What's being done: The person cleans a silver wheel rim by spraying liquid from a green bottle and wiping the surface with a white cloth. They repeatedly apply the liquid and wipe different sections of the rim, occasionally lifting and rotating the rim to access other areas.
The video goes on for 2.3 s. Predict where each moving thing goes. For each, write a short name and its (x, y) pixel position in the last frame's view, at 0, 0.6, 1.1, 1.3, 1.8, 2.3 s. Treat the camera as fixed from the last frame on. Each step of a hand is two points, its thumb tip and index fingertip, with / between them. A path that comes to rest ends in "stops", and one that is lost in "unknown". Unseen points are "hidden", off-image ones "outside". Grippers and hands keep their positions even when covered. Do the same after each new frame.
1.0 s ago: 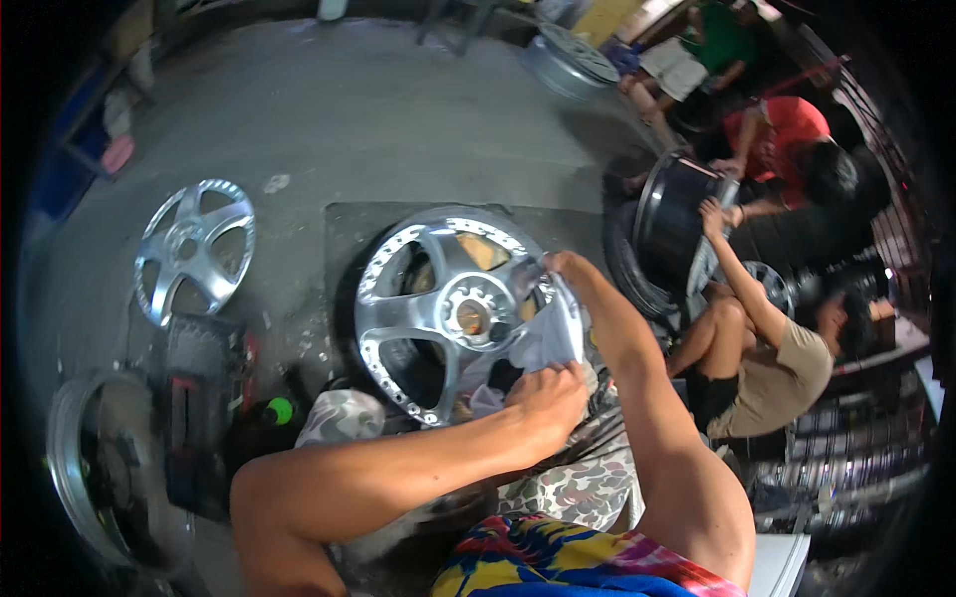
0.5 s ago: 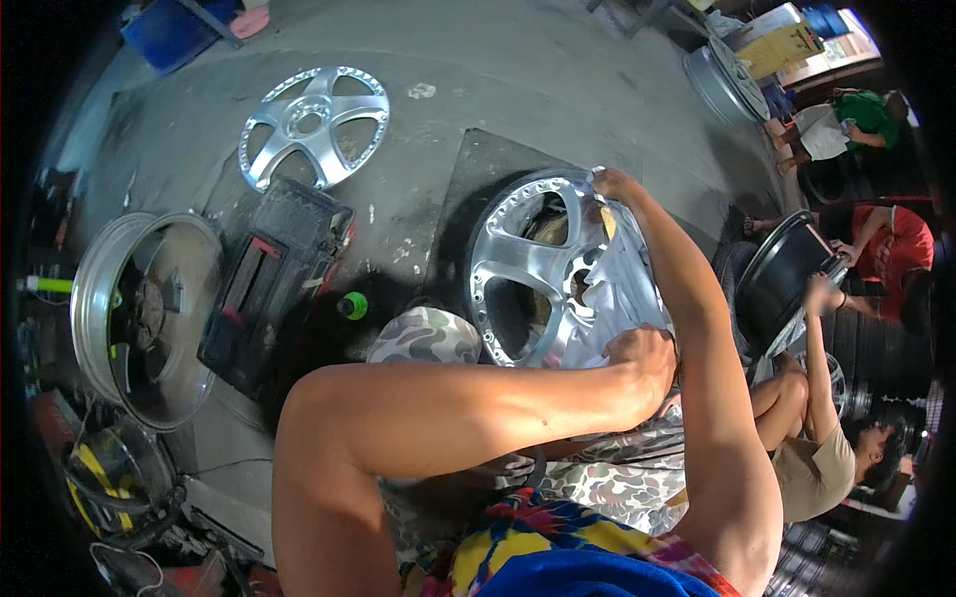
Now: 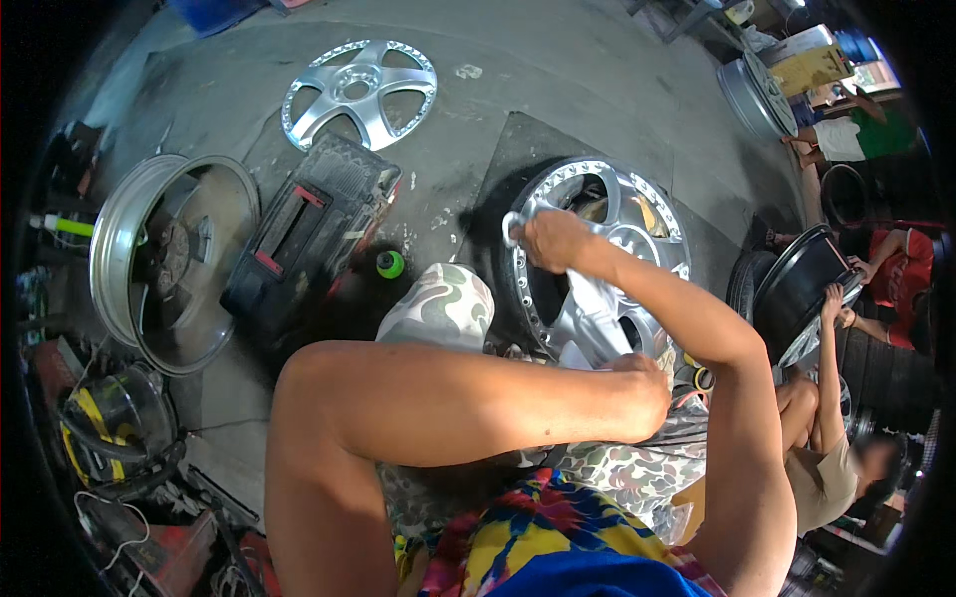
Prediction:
white cloth: (590, 313) (600, 423) (527, 398) (532, 389) (510, 387) (530, 365)
left hand: (607, 424)/(622, 408) (540, 439)/(544, 424) (569, 346)/(554, 345) (576, 328)/(558, 331) (561, 364)/(537, 377) (499, 247)/(478, 267)
right hand: (528, 244)/(531, 244) (578, 378)/(565, 374) (593, 366)/(546, 372) (588, 346)/(560, 346) (562, 378)/(545, 371) (588, 452)/(588, 444)

